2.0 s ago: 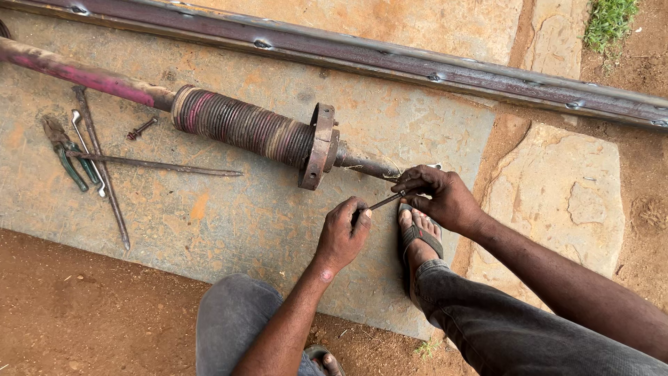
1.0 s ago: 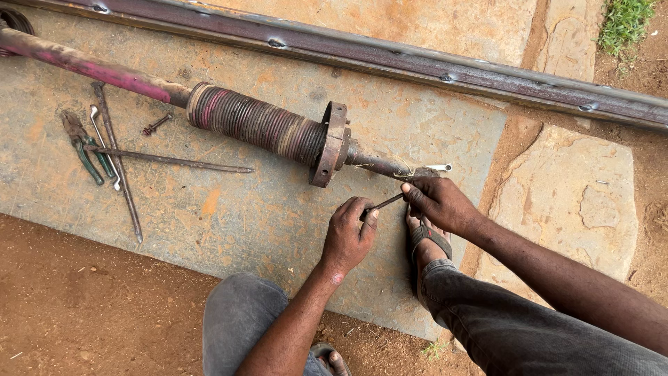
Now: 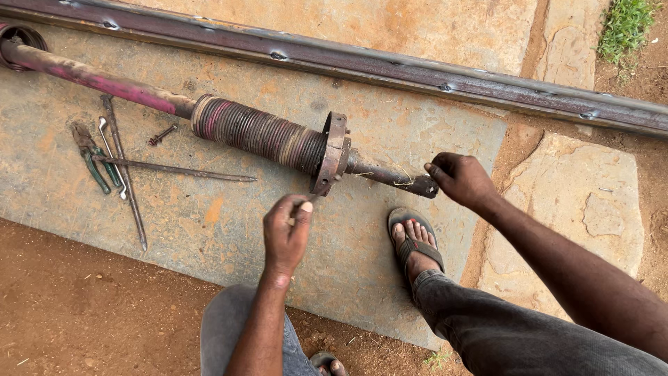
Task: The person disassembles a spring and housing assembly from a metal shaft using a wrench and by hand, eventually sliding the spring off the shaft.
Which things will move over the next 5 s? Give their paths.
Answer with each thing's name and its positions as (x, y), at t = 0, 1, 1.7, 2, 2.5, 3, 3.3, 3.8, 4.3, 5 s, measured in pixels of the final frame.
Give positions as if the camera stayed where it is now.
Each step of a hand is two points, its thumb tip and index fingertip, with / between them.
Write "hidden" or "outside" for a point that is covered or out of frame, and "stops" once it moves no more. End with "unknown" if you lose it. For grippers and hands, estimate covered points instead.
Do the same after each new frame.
long rusty bolt: (305, 201) (227, 217) stops
smaller silver ring wrench: (439, 167) (450, 156) (422, 158) stops
larger silver offset ring wrench: (113, 158) (113, 158) (113, 158) (103, 159) (256, 176) (438, 127) (402, 130) (372, 151) (369, 146) (353, 110)
round rusty metal housing: (333, 155) (333, 155) (333, 155) (333, 155) (333, 155) (326, 145) (327, 153) (326, 172) stops
metal shaft with coil spring: (258, 133) (258, 133) (258, 133) (258, 133) (258, 133) (245, 128) (244, 134) (246, 145) stops
left hand: (307, 204)/(309, 206) (290, 159)/(289, 156) (130, 181)/(104, 175) (130, 192)/(124, 197) (271, 224)/(262, 232) (346, 109)/(321, 100) (335, 157)/(317, 142) (327, 192)/(322, 155) (329, 194)/(325, 156) (331, 195)/(322, 153)
right hand: (428, 167)/(434, 170) (470, 168)/(469, 161) (477, 200)/(469, 190) (482, 202)/(477, 196) (438, 204)/(428, 196) (434, 119)/(431, 130) (393, 133)/(395, 131) (365, 162)/(368, 152) (359, 156)/(360, 153) (341, 107)/(350, 121)

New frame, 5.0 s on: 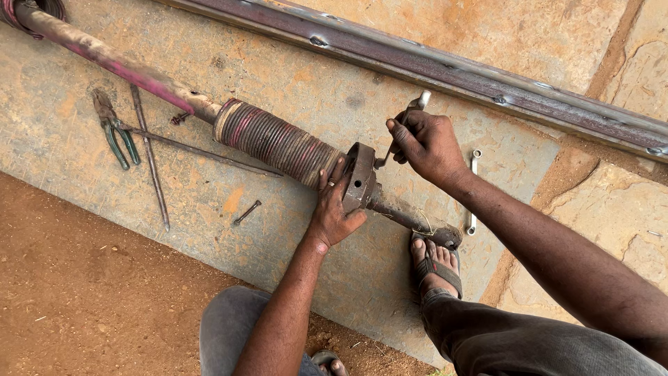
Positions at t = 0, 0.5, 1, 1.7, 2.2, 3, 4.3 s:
larger silver offset ring wrench: (402, 129) (456, 173) (442, 145) (413, 111) (408, 108) (417, 119) (458, 170)
metal shaft with coil spring: (278, 144) (278, 142) (279, 141) (281, 141) (282, 141) (286, 142) (290, 138)
left hand: (362, 212)/(357, 164) (362, 213)/(359, 167) (363, 213)/(361, 169) (364, 212)/(360, 169) (364, 190)/(361, 159) (372, 184)/(358, 139) (375, 183)/(365, 139)
right hand: (390, 126)/(395, 139) (427, 177)/(420, 174) (419, 159)/(428, 163) (407, 137)/(400, 135) (403, 143)/(399, 136) (412, 142)/(403, 136) (388, 163)/(385, 161)

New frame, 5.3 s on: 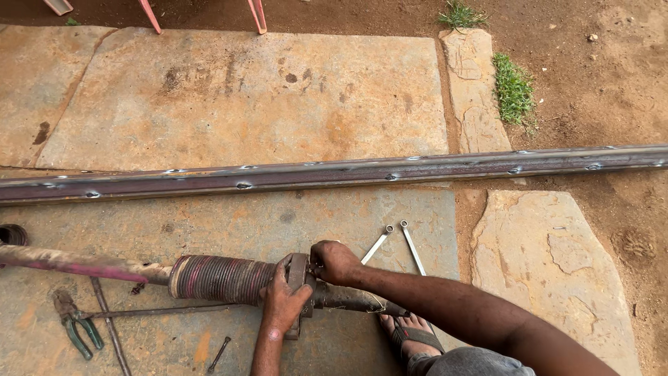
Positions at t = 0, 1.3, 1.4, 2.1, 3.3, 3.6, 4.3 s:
right hand: (316, 269)/(317, 264) (320, 271)/(316, 265) (329, 273)/(314, 267) (326, 259)/(318, 258) (308, 269)/(306, 258) (304, 272)/(302, 255) (309, 260)/(312, 260)

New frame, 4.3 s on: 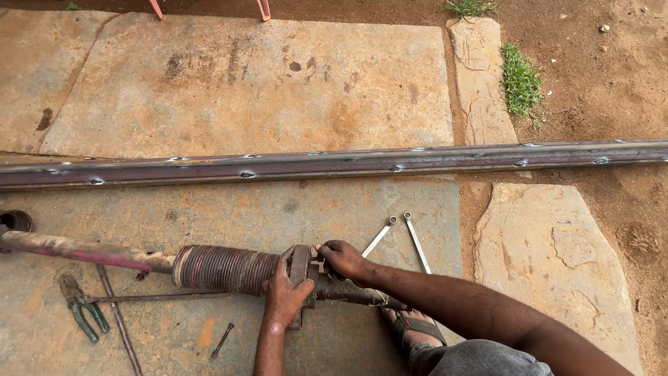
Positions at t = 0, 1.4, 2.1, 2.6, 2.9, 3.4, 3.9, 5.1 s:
round rusty metal housing: (300, 280) (306, 278) (307, 280) (309, 278) (308, 279) (308, 279) (311, 270) (316, 266)
metal shaft with coil spring: (231, 269) (236, 269) (237, 271) (240, 268) (237, 270) (239, 266) (235, 259) (198, 256)
left hand: (309, 280)/(292, 251) (315, 281)/(298, 250) (317, 283)/(300, 250) (318, 279)/(297, 246) (320, 281)/(297, 249) (303, 258)/(299, 250) (309, 253)/(306, 239) (318, 299)/(307, 288)
right hand: (318, 252)/(321, 252) (317, 260)/(322, 256) (318, 264)/(319, 256) (319, 263)/(320, 259) (319, 262)/(321, 258) (338, 269)/(342, 270) (365, 294)/(358, 276) (393, 300)/(394, 282)

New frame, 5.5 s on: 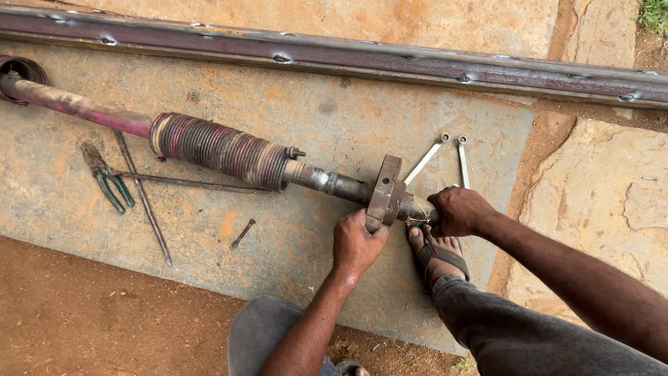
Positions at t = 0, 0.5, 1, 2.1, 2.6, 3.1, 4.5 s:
round rusty metal housing: (386, 193) (394, 196) (394, 197) (419, 202) (421, 212) (430, 216) (481, 242)
left hand: (382, 227)/(376, 224) (390, 229)/(384, 225) (392, 230)/(386, 226) (431, 238)/(414, 231) (370, 196)/(375, 193) (371, 190)/(375, 183) (413, 225)/(420, 208)
right hand: (434, 233)/(436, 215) (457, 239)/(447, 210) (455, 239)/(443, 211) (436, 245)/(435, 196) (434, 234)/(440, 205) (447, 242)/(462, 216) (479, 259)/(478, 214)

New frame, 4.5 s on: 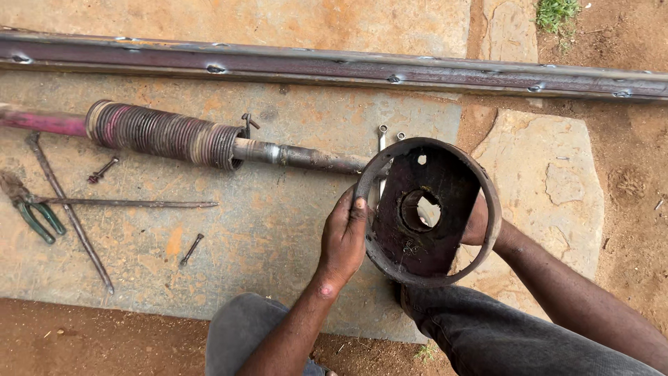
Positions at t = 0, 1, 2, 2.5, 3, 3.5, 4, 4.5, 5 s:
round rusty metal housing: (427, 211) (333, 213) (332, 209) (332, 210) (331, 210) (325, 209) (326, 211) (321, 213) (309, 214)
left hand: (361, 198)/(369, 184) (319, 220)/(320, 203) (304, 222)/(310, 213) (307, 222)/(307, 221) (310, 224)/(310, 221) (308, 224)/(308, 218) (310, 226)/(308, 223) (313, 230)/(313, 217) (300, 228)/(301, 215)
right hand: (429, 230)/(425, 188) (371, 241)/(373, 197) (371, 237)/(358, 184) (373, 238)/(353, 188) (372, 222)/(371, 188) (363, 214)/(378, 191) (367, 206)/(383, 189) (359, 206)/(369, 179) (355, 219)/(360, 190)

